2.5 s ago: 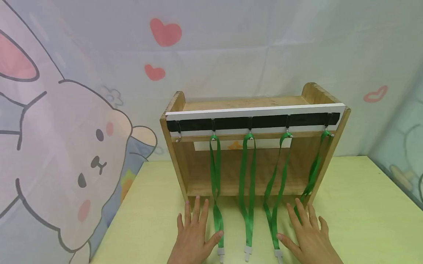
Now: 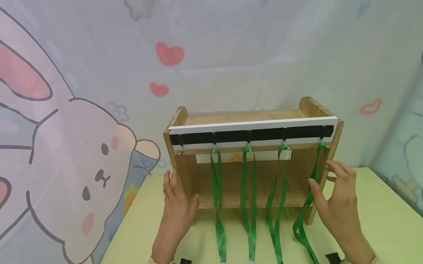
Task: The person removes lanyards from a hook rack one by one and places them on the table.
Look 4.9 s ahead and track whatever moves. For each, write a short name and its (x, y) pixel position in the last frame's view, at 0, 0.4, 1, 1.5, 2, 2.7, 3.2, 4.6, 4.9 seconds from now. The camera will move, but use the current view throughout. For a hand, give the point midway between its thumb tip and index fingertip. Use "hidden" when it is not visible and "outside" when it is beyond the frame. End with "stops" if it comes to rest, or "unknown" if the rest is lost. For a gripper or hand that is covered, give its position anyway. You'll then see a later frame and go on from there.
green lanyard with white clip: (308, 202) (308, 202) (309, 201) (315, 201) (320, 208) (314, 208) (315, 215) (308, 229) (306, 230)
left hand: (186, 180) (179, 172) (179, 167) stops
right hand: (311, 169) (313, 160) (311, 156) (317, 154) (323, 167) (312, 177) (310, 181) (293, 208) (292, 213)

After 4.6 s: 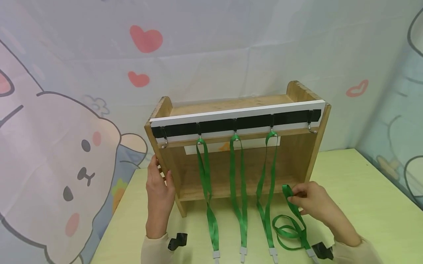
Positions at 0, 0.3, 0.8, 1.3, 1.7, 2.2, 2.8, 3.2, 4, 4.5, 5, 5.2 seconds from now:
green lanyard with white clip: (295, 221) (293, 222) (291, 225) (291, 228) (292, 228) (279, 233) stops
right hand: (282, 196) (282, 200) (281, 208) (280, 210) (278, 207) (277, 202) (276, 176) (276, 152) (261, 152) (263, 151) (267, 152) (266, 156)

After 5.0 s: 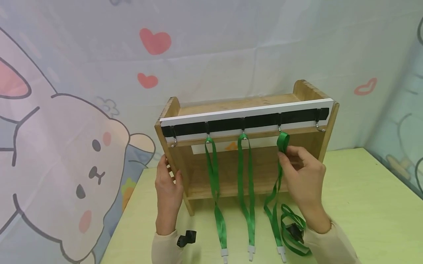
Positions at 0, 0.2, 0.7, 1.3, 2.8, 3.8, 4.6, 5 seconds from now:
green lanyard with white clip: (274, 197) (273, 197) (267, 203) (269, 209) (266, 228) (264, 229) (255, 228) (255, 228)
right hand: (275, 151) (274, 155) (267, 165) (269, 180) (259, 210) (264, 212) (255, 191) (253, 172)

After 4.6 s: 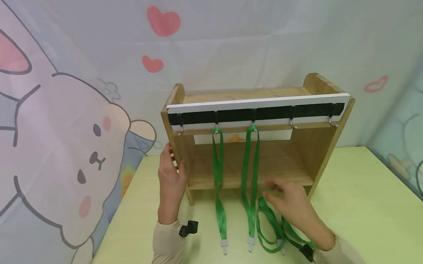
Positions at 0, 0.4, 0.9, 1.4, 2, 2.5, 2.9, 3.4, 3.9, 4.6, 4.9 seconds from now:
green lanyard with white clip: (251, 188) (251, 188) (251, 188) (251, 188) (250, 190) (250, 189) (251, 190) (249, 193) (247, 196) (245, 199) (243, 204)
right hand: (260, 185) (260, 166) (258, 154) (248, 151) (246, 147) (246, 146) (249, 146) (248, 154) (243, 167) (240, 181) (239, 187)

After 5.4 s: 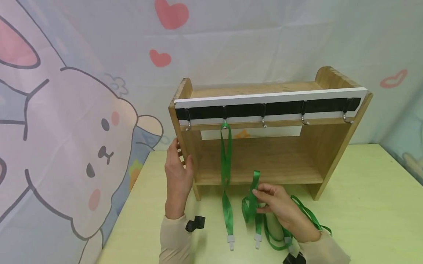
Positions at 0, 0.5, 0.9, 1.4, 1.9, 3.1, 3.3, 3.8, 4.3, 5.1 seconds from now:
right hand: (248, 189) (247, 195) (247, 200) (249, 199) (251, 203) (251, 194) (248, 188) (246, 173) (240, 162) (228, 151)

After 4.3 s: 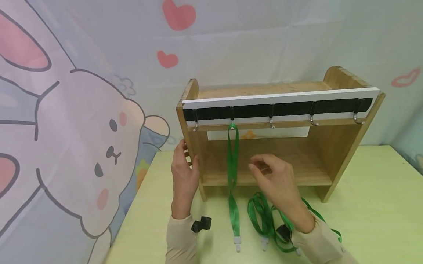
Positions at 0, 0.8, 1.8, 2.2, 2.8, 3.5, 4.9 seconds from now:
green lanyard with white clip: (231, 188) (231, 188) (231, 189) (232, 190) (232, 189) (228, 195) (227, 210)
right hand: (247, 163) (235, 152) (227, 146) (229, 145) (229, 147) (227, 162) (220, 189)

